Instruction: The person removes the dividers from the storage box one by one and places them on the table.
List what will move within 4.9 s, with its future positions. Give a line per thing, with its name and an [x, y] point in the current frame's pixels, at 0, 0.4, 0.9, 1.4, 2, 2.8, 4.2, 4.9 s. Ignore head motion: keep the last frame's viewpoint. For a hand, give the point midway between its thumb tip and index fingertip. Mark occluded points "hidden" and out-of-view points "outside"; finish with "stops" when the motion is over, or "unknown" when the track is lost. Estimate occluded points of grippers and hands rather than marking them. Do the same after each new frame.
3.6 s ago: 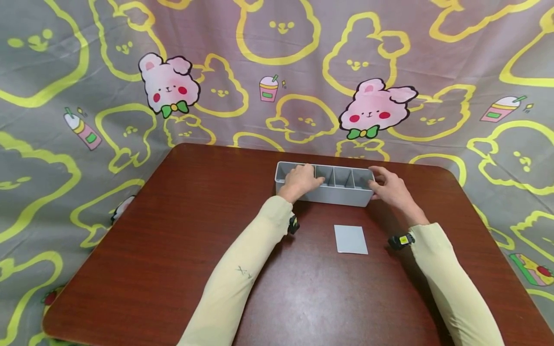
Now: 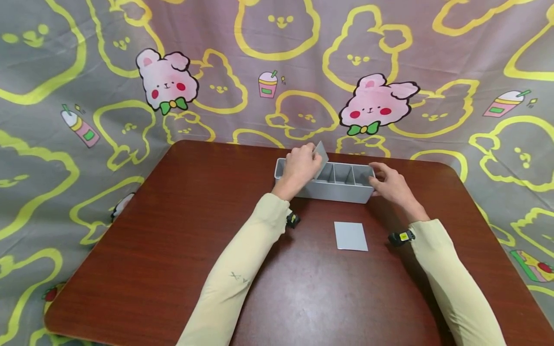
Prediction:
gray square plastic divider: [319, 160] [319, 164] [322, 178] [318, 192] [314, 208] [312, 220] [311, 230] [310, 232]
left hand: [316, 154] [317, 154] [320, 164] [321, 179] [320, 196] [317, 208] [313, 221] [312, 222]

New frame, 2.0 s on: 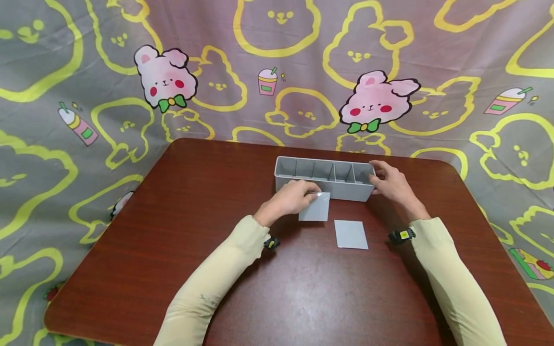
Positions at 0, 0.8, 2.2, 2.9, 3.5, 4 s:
gray square plastic divider: [314, 207] [312, 218] [311, 229] stops
left hand: [320, 194] [317, 206] [313, 220] [312, 220] [314, 219] [323, 203]

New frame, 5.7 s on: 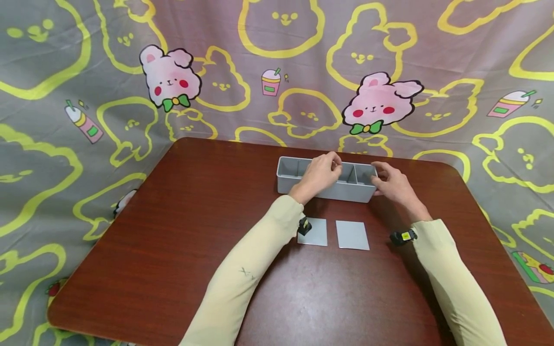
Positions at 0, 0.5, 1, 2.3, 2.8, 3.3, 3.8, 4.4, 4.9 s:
left hand: [341, 165] [341, 168] [342, 167] [340, 180] [341, 180] [336, 180] [336, 175] [337, 172] [338, 168]

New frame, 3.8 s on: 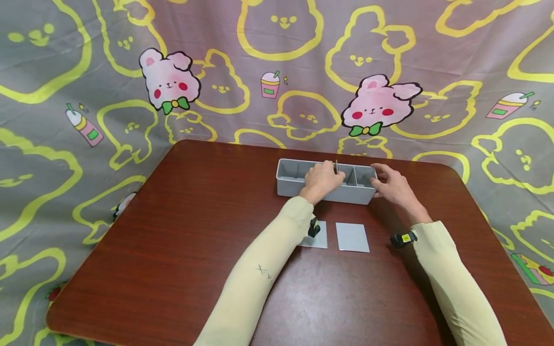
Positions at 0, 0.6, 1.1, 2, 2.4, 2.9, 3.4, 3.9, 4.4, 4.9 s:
gray square plastic divider: [337, 170] [337, 169] [337, 167] [340, 162] [339, 160] [344, 161] [344, 165] [340, 170] [337, 175] [330, 182]
left hand: [336, 177] [336, 174] [338, 170] [339, 164] [338, 162] [340, 156] [342, 156] [338, 162] [335, 166] [329, 172]

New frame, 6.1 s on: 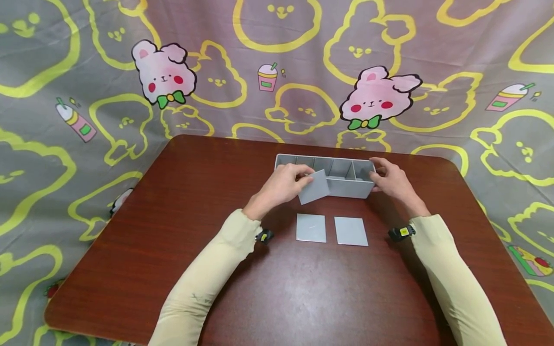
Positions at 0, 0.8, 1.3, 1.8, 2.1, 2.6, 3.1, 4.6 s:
gray square plastic divider: [313, 187] [299, 195] [294, 201] [284, 209] [280, 212] [277, 216] [276, 219] [272, 224]
left hand: [314, 177] [300, 184] [297, 190] [289, 198] [284, 201] [283, 206] [279, 210] [279, 213]

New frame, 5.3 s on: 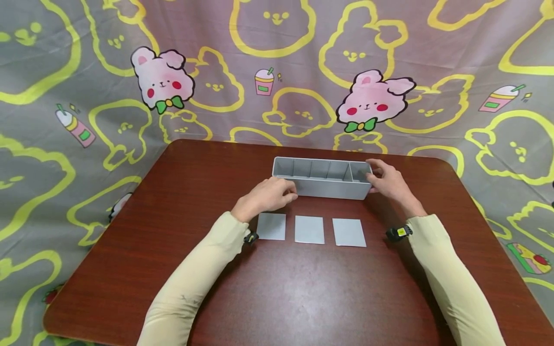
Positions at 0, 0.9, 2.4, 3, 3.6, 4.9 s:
left hand: [296, 197] [319, 177] [347, 169] [348, 171] [354, 176] [354, 179]

